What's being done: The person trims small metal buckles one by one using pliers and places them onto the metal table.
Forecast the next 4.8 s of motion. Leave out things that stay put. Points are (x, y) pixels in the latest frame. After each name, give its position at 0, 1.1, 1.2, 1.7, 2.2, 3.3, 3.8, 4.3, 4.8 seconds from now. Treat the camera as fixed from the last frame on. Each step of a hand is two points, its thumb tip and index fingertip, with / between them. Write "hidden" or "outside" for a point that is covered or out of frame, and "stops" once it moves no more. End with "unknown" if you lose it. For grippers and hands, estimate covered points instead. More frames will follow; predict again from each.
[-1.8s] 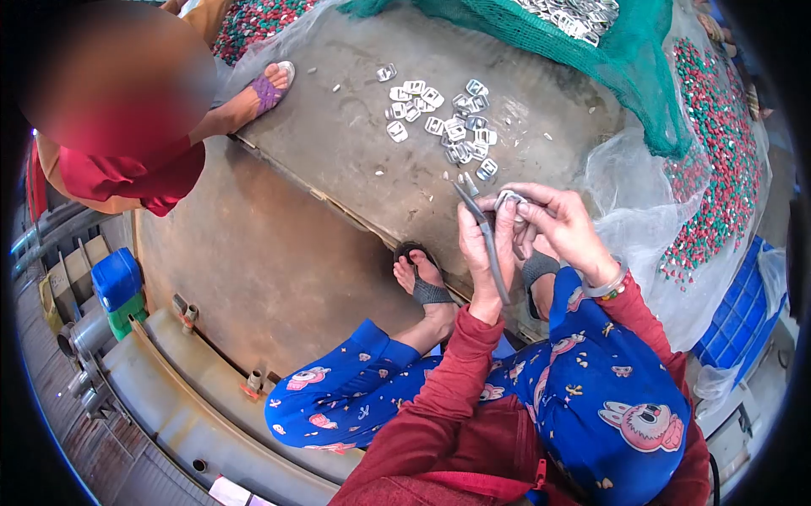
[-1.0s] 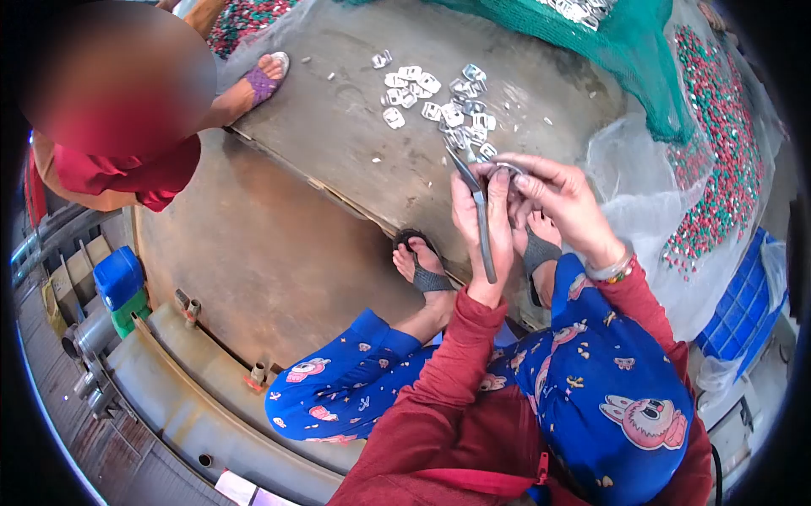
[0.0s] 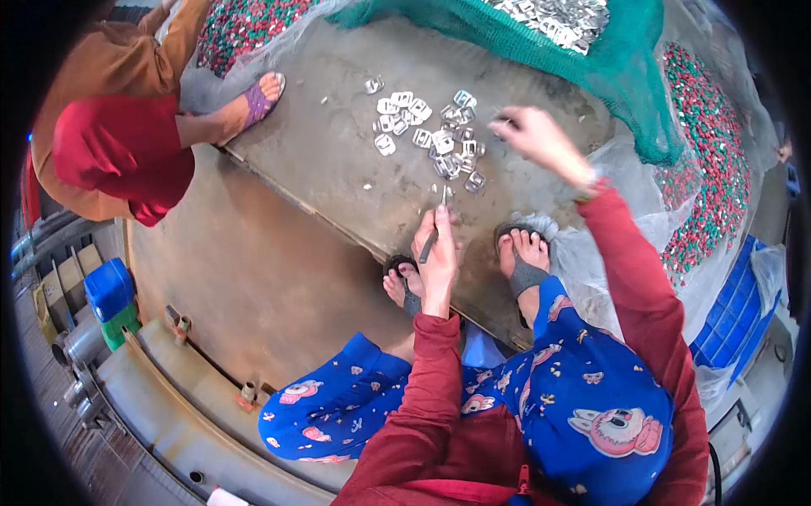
dark metal pliers: (437, 225) (440, 229) (450, 229) (450, 214) (445, 231) (492, 222) (491, 229) (485, 238) (491, 240)
small silver metal buckle: (475, 182) (481, 183) (483, 185) (475, 205) (470, 198) (500, 205) (502, 215) (504, 201) (502, 213)
left hand: (440, 207)/(445, 206) (446, 210)/(448, 211) (457, 210)/(453, 206) (466, 197)/(462, 211) (472, 202)/(462, 202) (495, 221)/(485, 222) (493, 221)/(487, 224) (492, 228)/(485, 229) (494, 230)/(487, 228)
right hand: (492, 127)/(501, 122) (483, 195)/(483, 179) (487, 197)/(483, 181) (491, 205)/(475, 188) (509, 193)/(479, 193) (513, 198)/(502, 188) (516, 203)/(496, 197) (514, 202)/(508, 183) (513, 201)/(501, 196)

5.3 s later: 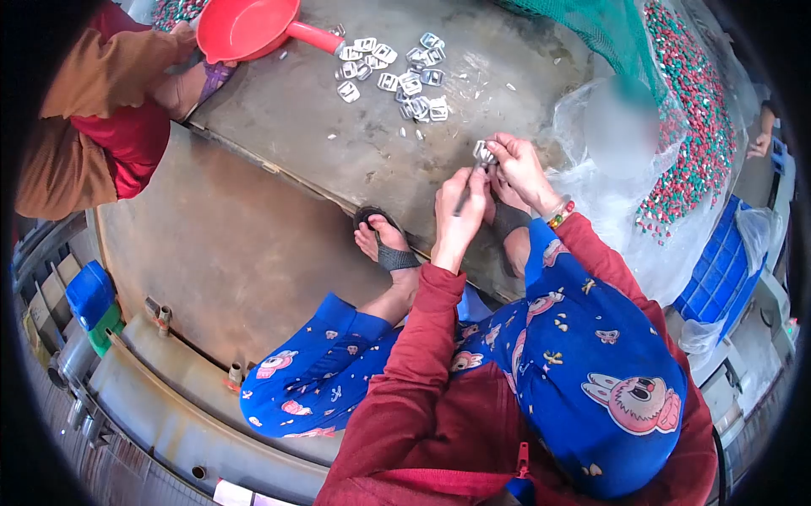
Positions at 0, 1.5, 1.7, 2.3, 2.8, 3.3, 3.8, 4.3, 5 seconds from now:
dark metal pliers: (468, 187) (418, 154) (449, 173) (481, 192) (471, 191) (487, 204) (430, 184) (478, 186) (450, 180)
small silver metal buckle: (484, 152) (474, 181) (483, 158) (489, 154) (490, 166) (491, 152) (471, 199) (494, 146) (492, 158)
left hand: (478, 171)/(481, 178) (430, 137)/(426, 146) (472, 164)/(465, 143) (486, 170)/(479, 165) (477, 170)/(471, 162) (499, 181)/(487, 175) (431, 155)/(424, 158) (487, 170)/(481, 165) (458, 146)/(453, 135)
right hand: (488, 144)/(482, 152) (480, 169)/(467, 174) (491, 150)/(477, 146) (497, 144)/(487, 146) (494, 152)/(486, 154) (501, 141)/(489, 144) (474, 190)/(470, 189) (495, 145)/(490, 151) (498, 140)/(493, 147)

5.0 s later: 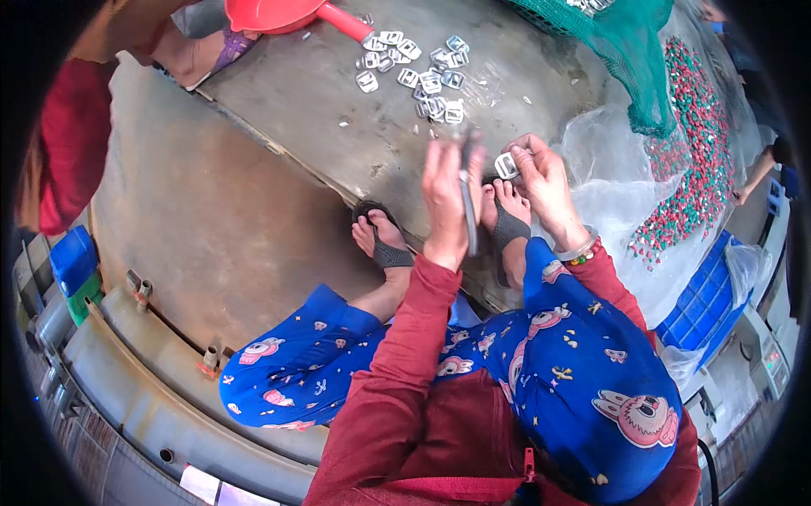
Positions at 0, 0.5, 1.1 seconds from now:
dark metal pliers: (465, 181) (505, 197) (457, 186)
left hand: (478, 149)/(473, 137) (519, 174)/(514, 164) (485, 156)/(475, 149)

